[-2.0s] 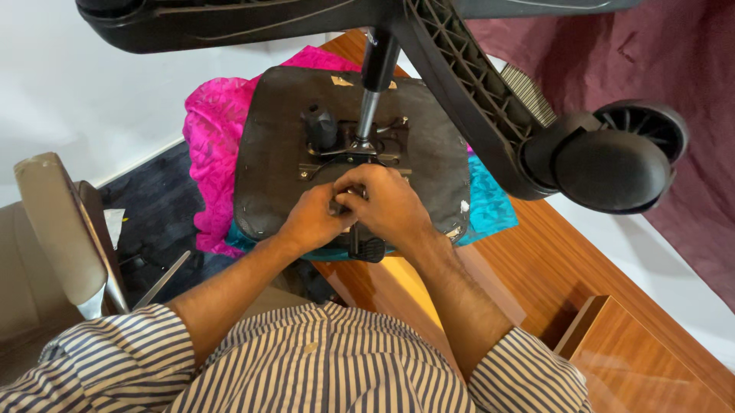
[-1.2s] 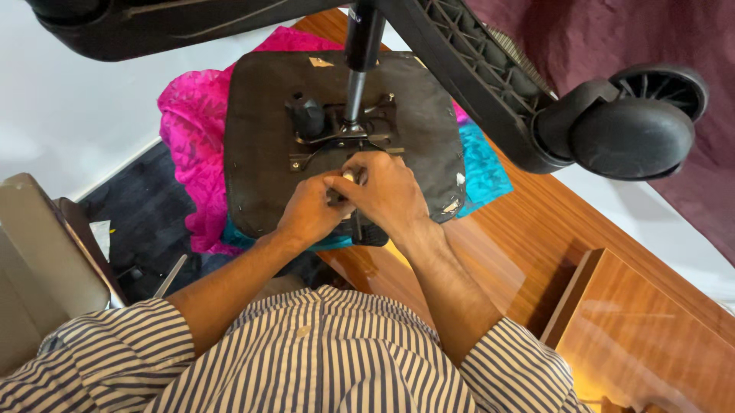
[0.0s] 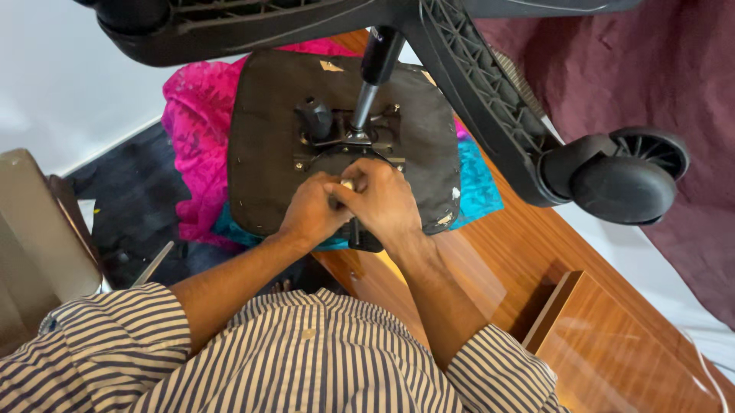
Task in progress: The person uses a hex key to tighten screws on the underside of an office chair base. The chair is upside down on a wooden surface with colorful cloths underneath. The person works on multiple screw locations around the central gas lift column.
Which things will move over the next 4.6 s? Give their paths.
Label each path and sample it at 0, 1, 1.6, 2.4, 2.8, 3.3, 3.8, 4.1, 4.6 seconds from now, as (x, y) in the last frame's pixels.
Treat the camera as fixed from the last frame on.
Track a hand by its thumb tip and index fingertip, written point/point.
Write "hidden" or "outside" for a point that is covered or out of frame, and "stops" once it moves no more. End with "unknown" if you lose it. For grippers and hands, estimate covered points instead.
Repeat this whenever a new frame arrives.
left hand: (354, 209)/(348, 192) (355, 207)/(359, 181) (349, 207)/(343, 189) (352, 207)/(354, 189) (354, 210)/(359, 185) (361, 213)/(354, 193) (358, 216)/(355, 196) (355, 215)/(353, 191) (358, 216)/(359, 199)
right hand: (335, 194)/(349, 183) (349, 188)/(357, 179) (341, 187)/(355, 185) (341, 193)/(335, 177) (344, 198)/(333, 181) (349, 192)/(346, 183) (343, 188)/(362, 191) (343, 195)/(346, 188) (337, 196)/(347, 187)

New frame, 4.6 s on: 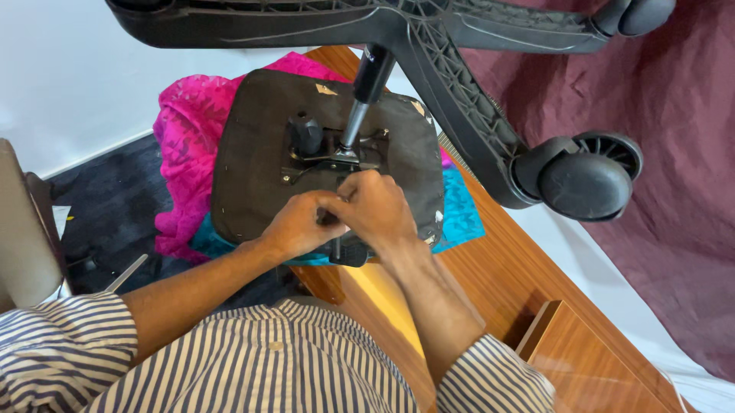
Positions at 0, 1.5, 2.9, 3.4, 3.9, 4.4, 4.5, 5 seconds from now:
left hand: (346, 228)/(348, 212) (347, 226)/(353, 201) (346, 227)/(342, 201) (347, 226)/(343, 209) (349, 229)/(351, 195) (351, 233)/(354, 217) (346, 228)/(345, 216) (345, 223)/(348, 195)
right hand: (326, 204)/(338, 197) (344, 205)/(351, 189) (330, 203)/(353, 202) (340, 196)/(364, 197) (338, 205)/(346, 199) (333, 206)/(355, 207) (335, 203)/(362, 212) (339, 203)/(349, 198)

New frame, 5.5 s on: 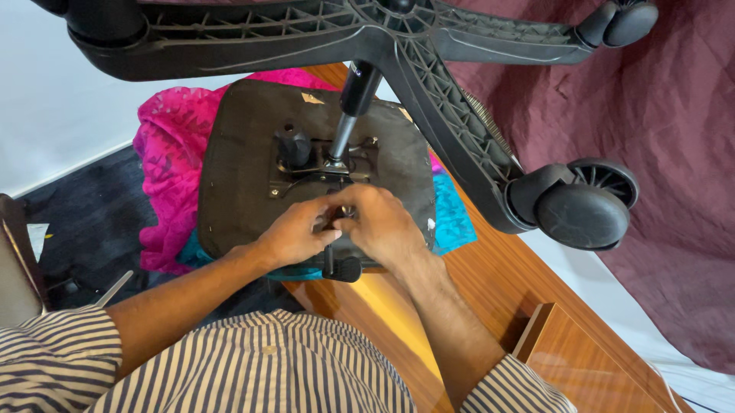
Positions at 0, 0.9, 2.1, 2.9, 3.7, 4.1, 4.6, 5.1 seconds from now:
left hand: (344, 232)/(353, 202) (345, 237)/(345, 201) (342, 236)/(342, 212) (337, 231)/(333, 214) (342, 234)/(339, 214) (346, 235)/(345, 206) (340, 236)/(342, 208) (338, 234)/(344, 192)
right hand: (336, 219)/(333, 202) (329, 213)/(334, 202) (329, 221)/(323, 209) (324, 209)/(342, 198) (331, 213)/(349, 209) (329, 215)/(346, 212) (332, 214)/(343, 206) (329, 221)/(325, 202)

